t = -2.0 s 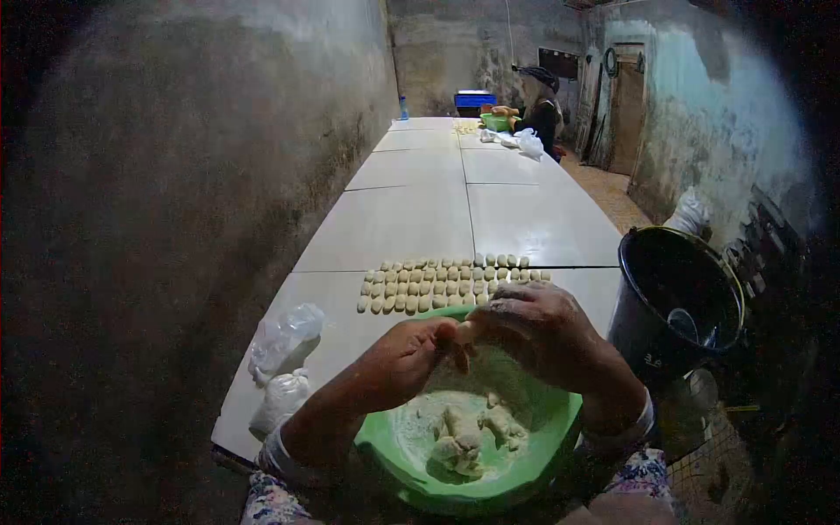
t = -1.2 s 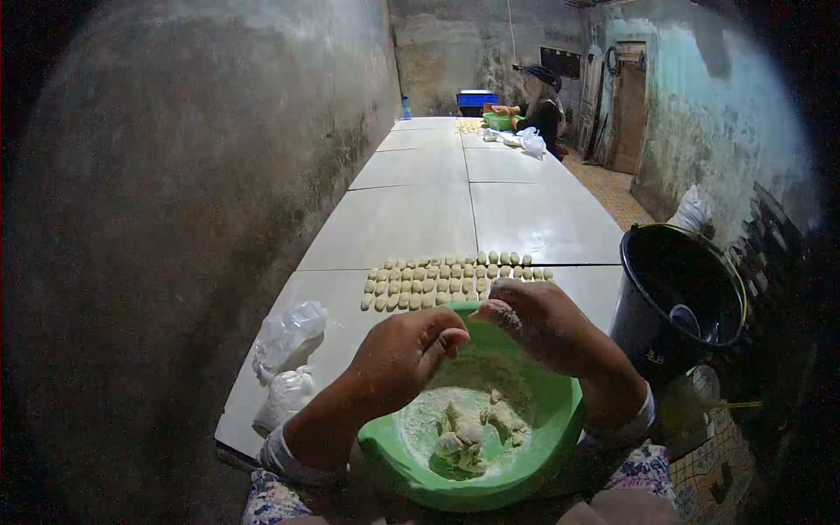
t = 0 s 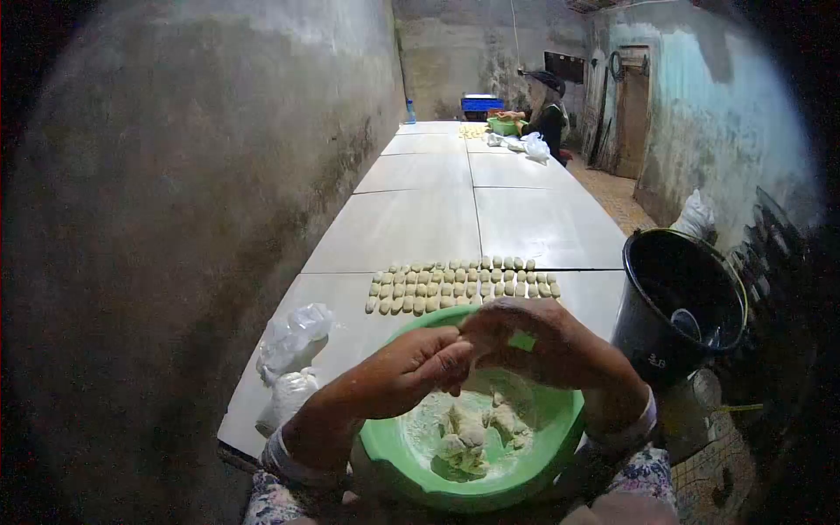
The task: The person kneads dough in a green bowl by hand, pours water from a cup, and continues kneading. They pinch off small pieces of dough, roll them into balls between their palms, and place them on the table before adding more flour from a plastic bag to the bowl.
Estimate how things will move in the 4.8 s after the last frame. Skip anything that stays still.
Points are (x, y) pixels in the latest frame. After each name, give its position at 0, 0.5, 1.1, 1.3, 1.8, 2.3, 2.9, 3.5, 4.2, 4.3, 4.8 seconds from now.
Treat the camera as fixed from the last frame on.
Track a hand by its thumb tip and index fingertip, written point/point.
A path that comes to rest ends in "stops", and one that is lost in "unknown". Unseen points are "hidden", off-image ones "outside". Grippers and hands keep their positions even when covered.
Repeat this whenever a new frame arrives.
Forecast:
small oval dough piece: hidden hidden hidden (476, 345) (477, 337) (479, 331) (513, 270) (546, 255) (542, 265) (541, 265) (535, 268)
left hand: (465, 340)/(470, 364) (476, 338)/(476, 356) (480, 336)/(478, 358) (473, 336)/(473, 371) (482, 344)/(479, 367) (480, 336)/(486, 365) (458, 336)/(441, 297) (421, 351)/(467, 330) (420, 349)/(461, 327) (422, 348)/(462, 328) (414, 349)/(456, 332)
right hand: (483, 356)/(477, 328) (481, 358)/(485, 324) (483, 351)/(490, 334) (488, 351)/(489, 339) (491, 322)/(470, 337) (492, 324)/(482, 343) (518, 264)/(523, 264) (551, 246)/(551, 242) (540, 260)/(543, 259) (540, 259)/(543, 258) (491, 344)/(476, 320)

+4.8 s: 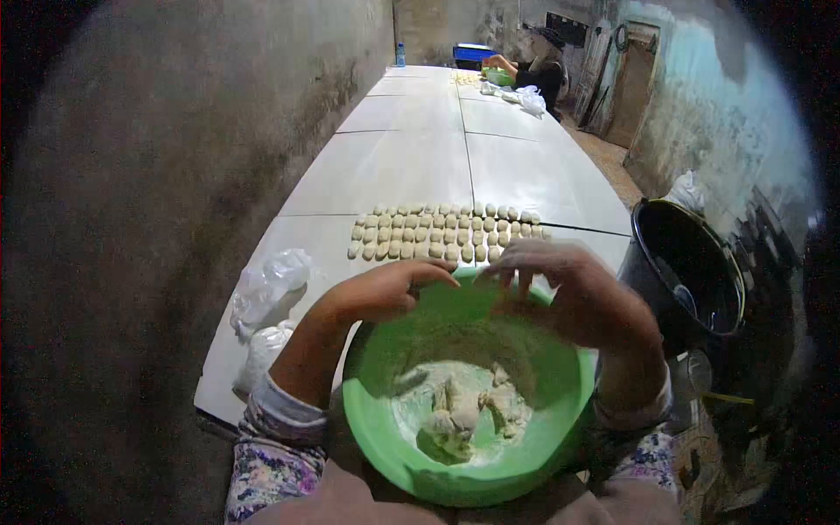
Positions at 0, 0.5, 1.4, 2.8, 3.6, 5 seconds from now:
green plastic bowl: (469, 387) (465, 397) (465, 410) stops
large lump of dough: (453, 423) (447, 431) (462, 461) (460, 435) (457, 437) (447, 417)
left hand: (405, 302)/(453, 285) (418, 311)/(459, 291) (444, 475)/(444, 447) (441, 476)/(439, 458) (445, 467)/(444, 452) (453, 459)/(464, 404)
right hand: (504, 305)/(488, 276) (475, 426)/(441, 406) (476, 459)/(480, 441) (485, 428)/(482, 418) (482, 454)/(465, 443) (474, 456)/(460, 442)

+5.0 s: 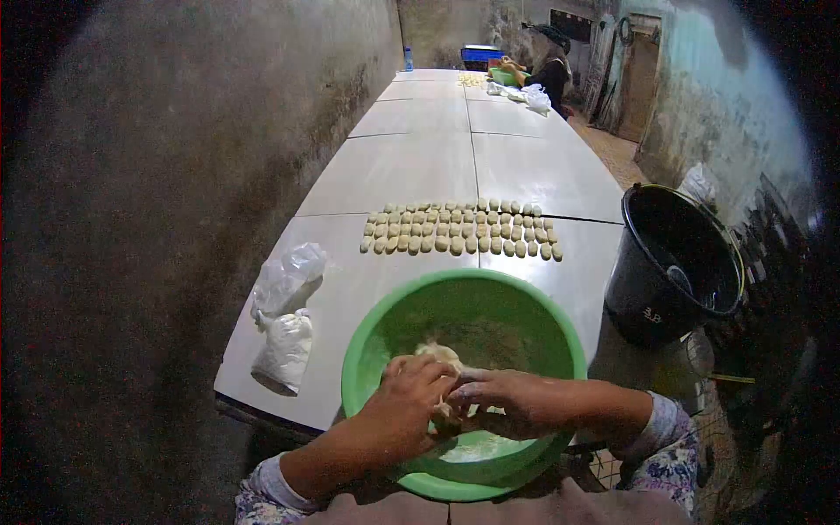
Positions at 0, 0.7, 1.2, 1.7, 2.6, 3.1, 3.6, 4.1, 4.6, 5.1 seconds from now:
large lump of dough: (442, 383) (449, 420) (447, 418) (445, 437) stops
translucent, nearly empty plastic flour bag: (293, 272) (293, 272) (304, 265) (391, 285) (457, 381) (446, 393) (443, 403) (440, 409) (438, 421) (289, 269)
left hand: (451, 428)/(460, 374) (440, 427)/(450, 419) (303, 265)/(286, 243) (342, 285)/(350, 265) (416, 389)/(422, 363) (428, 390)/(420, 352) (432, 407)/(443, 353) (421, 412)/(438, 382) (432, 426)/(438, 389) (264, 263)/(268, 259)
right hand: (468, 423)/(455, 408) (470, 422)/(453, 404) (466, 417)/(459, 412) (499, 406)/(488, 366) (476, 390)/(481, 371) (492, 389)/(482, 375) (471, 396)/(461, 380) (473, 401)/(463, 384) (465, 402)/(456, 381) (489, 411)/(482, 372)

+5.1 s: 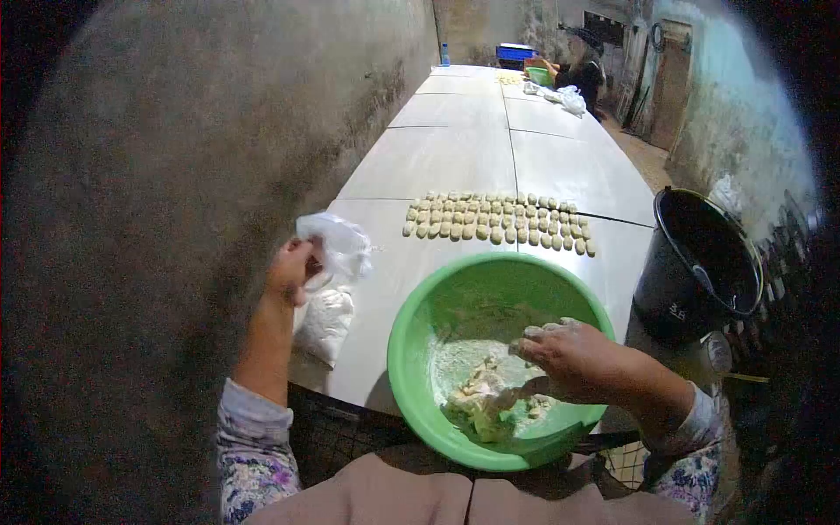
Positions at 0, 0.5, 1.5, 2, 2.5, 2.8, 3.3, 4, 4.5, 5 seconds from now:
green plastic bowl: (500, 361) (500, 361) (496, 364) (496, 366) (501, 376) stops
large lump of dough: (483, 395) (483, 395) (492, 378) (466, 367) (504, 414) (457, 418) (464, 374) (467, 368) (522, 386) (482, 388)
translucent, nearly empty plastic flour bag: (336, 244) (315, 263) stops
left hand: (311, 237)/(314, 234) (313, 250)/(280, 221) (410, 308)/(430, 273) (411, 309)/(433, 274) (416, 318)/(433, 280) (416, 319)/(438, 279) (416, 322)/(430, 283) (416, 321)/(428, 281) (417, 318)/(428, 283) (413, 324)/(425, 282)
right hand: (528, 388)/(523, 349) (532, 387)/(520, 352) (513, 382)/(508, 367) (479, 372)/(462, 361) (534, 424)/(503, 409) (476, 423)/(451, 414) (481, 387)/(465, 376) (459, 361)/(443, 335) (541, 396)/(529, 381) (497, 393)/(497, 386)

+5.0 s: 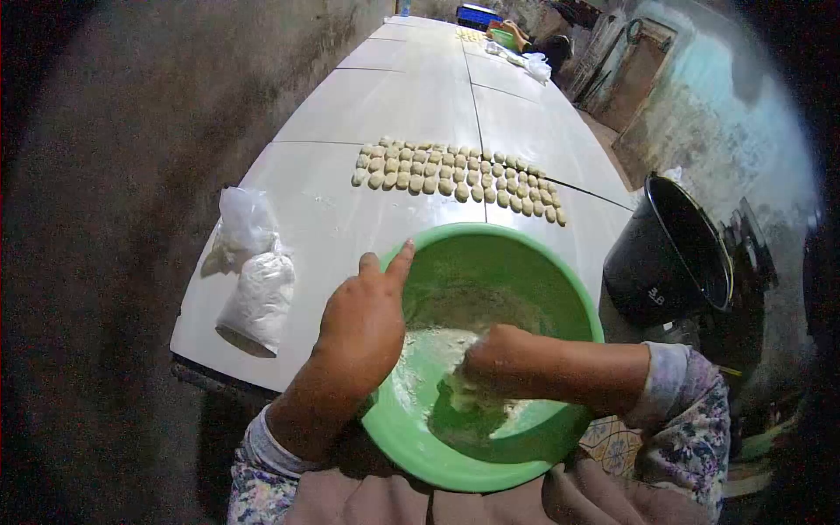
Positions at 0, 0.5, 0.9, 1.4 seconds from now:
large lump of dough: (478, 383) (489, 380) (506, 389) (462, 367)
right hand: (481, 380)/(479, 371) (518, 378)/(490, 338) (523, 372)/(518, 361) (461, 362)/(453, 348)

